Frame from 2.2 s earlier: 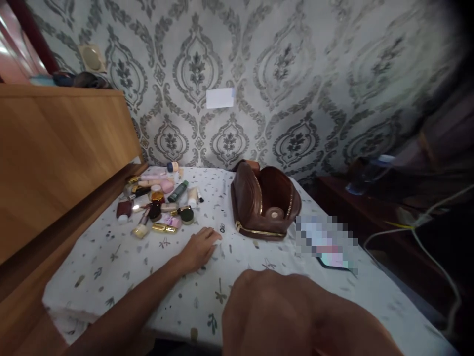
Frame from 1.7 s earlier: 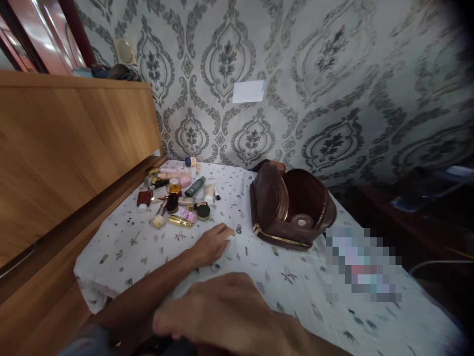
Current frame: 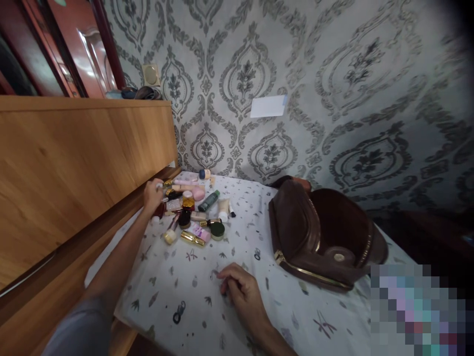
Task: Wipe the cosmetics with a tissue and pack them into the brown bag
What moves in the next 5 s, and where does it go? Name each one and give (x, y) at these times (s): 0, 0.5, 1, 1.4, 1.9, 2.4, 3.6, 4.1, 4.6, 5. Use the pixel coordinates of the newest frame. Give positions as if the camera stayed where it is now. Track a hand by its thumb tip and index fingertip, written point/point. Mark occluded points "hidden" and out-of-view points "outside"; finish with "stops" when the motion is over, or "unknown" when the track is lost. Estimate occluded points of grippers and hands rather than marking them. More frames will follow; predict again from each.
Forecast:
white folded tissue: (159, 187) (176, 210) (204, 248) (221, 243) (238, 240) (257, 251) (233, 233) (256, 241) (260, 258) (256, 266)
frosted jar with gold lid: hidden hidden (224, 242) (241, 253) (243, 255) (244, 258) (242, 255) (243, 258) (244, 262) (249, 257)
left hand: (160, 187)/(164, 184) (175, 190)/(165, 191) (225, 228)/(223, 237) (222, 239)/(224, 235) (241, 240)/(243, 238) (253, 250)/(260, 253) (236, 237)/(240, 232) (256, 243)/(260, 246) (253, 254)/(264, 263) (246, 268)/(251, 278)
right hand: (229, 280)/(217, 281) (229, 279)/(218, 281) (225, 267)/(239, 238) (230, 264)/(245, 238) (232, 265)/(244, 248) (231, 264)/(255, 239) (230, 266)/(251, 237) unknown

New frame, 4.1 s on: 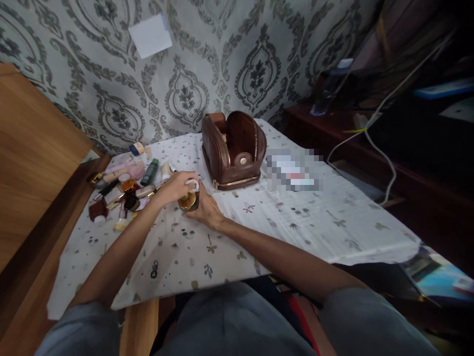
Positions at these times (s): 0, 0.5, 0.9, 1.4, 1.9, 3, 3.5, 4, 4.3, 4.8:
white folded tissue: (193, 184) (196, 193) (192, 201) (171, 208) (178, 201) (167, 205) (167, 204) (167, 208) (168, 207) (163, 210)
frosted jar with gold lid: (191, 202) (193, 204) (194, 198) (188, 197) (185, 213) (180, 212) stops
left hand: (193, 185)/(198, 185) (189, 194)/(200, 195) (184, 208)/(192, 212) (172, 206)/(175, 204) (177, 197)/(180, 199) (169, 204)/(172, 203) (170, 198)/(168, 202) (172, 206)/(171, 203) (171, 205)/(174, 199) (164, 210)/(173, 205)

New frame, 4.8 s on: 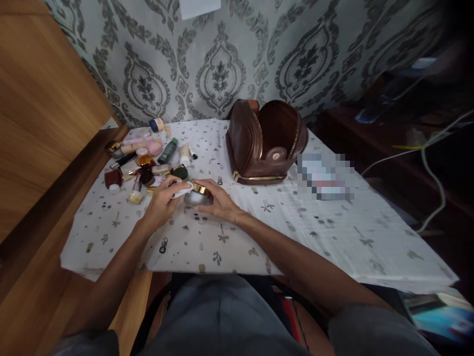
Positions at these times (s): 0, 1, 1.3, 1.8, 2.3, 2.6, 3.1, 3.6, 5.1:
white folded tissue: (183, 190) (182, 188) (180, 193) (187, 192) (182, 205) (192, 200) (194, 203) (193, 201) (201, 197)
left hand: (183, 191)/(193, 188) (183, 190)/(190, 185) (181, 194)/(189, 190) (181, 194)/(196, 188) (166, 213)/(188, 205) (179, 204)/(198, 196) (184, 209)/(197, 196) (184, 207)/(196, 194) (192, 201)/(204, 190)
right hand: (192, 209)/(190, 181) (194, 208)/(191, 180) (195, 205)/(193, 179) (195, 203)/(191, 179) (200, 191)/(191, 179) (197, 195)/(194, 183) (199, 193)/(208, 189) (200, 192)/(207, 189) (202, 195)/(208, 185)

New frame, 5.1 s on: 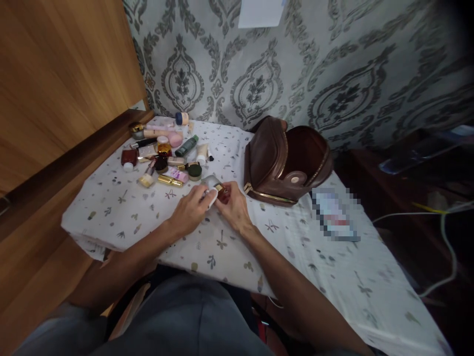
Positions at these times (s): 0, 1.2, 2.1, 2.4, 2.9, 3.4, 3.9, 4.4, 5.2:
white folded tissue: (211, 197) (210, 190) (203, 184) (206, 185) (204, 185) (214, 192) (205, 187) (200, 184) (208, 190)
left hand: (201, 198)/(215, 191) (200, 194)/(215, 186) (196, 190)/(210, 179) (196, 192)/(211, 181) (195, 194)/(209, 183) (203, 198)/(218, 188) (198, 194)/(212, 183) (192, 190)/(206, 179) (196, 195)/(210, 185)
right hand: (212, 195)/(219, 187) (215, 191)/(222, 185) (214, 194)/(220, 181) (213, 192)/(221, 187) (216, 188)/(222, 184) (220, 188)/(221, 179) (213, 191)/(219, 186) stops

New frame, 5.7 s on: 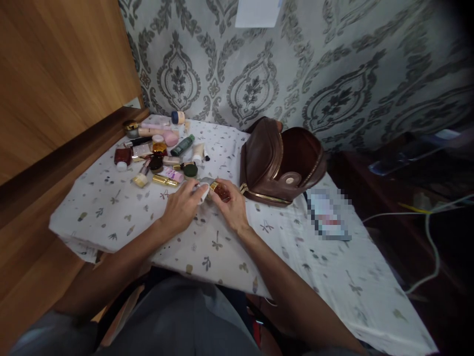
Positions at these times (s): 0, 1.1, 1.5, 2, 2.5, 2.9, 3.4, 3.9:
white folded tissue: (204, 192) (197, 188) (203, 191) (206, 195) (212, 200) (198, 191) (196, 182) (204, 200)
frosted jar with gold lid: (211, 186) (211, 191) (212, 189) (213, 188) (212, 186) (214, 185) (199, 204) (220, 181)
left hand: (193, 197)/(207, 187) (187, 196)/(201, 183) (193, 198)/(207, 186) (198, 199)/(210, 187) (199, 205)/(216, 192) (200, 192)/(196, 188) (201, 188)/(199, 182) (195, 201)/(211, 198)
right hand: (210, 191)/(213, 182) (211, 189)/(218, 191) (218, 186)/(216, 181) (214, 187)/(216, 183) (218, 183)/(220, 188) (224, 181)/(221, 187) (203, 201)/(202, 194) (233, 178)/(227, 177)

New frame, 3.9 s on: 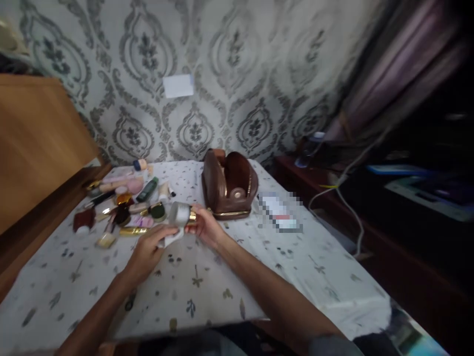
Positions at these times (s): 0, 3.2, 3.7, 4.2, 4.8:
white folded tissue: (173, 237) (179, 224) (180, 223) (177, 219) (91, 182)
left hand: (164, 240)/(178, 232) (180, 224)/(180, 218) (180, 223)/(179, 218) (178, 219)/(179, 215) (97, 182)/(104, 179)

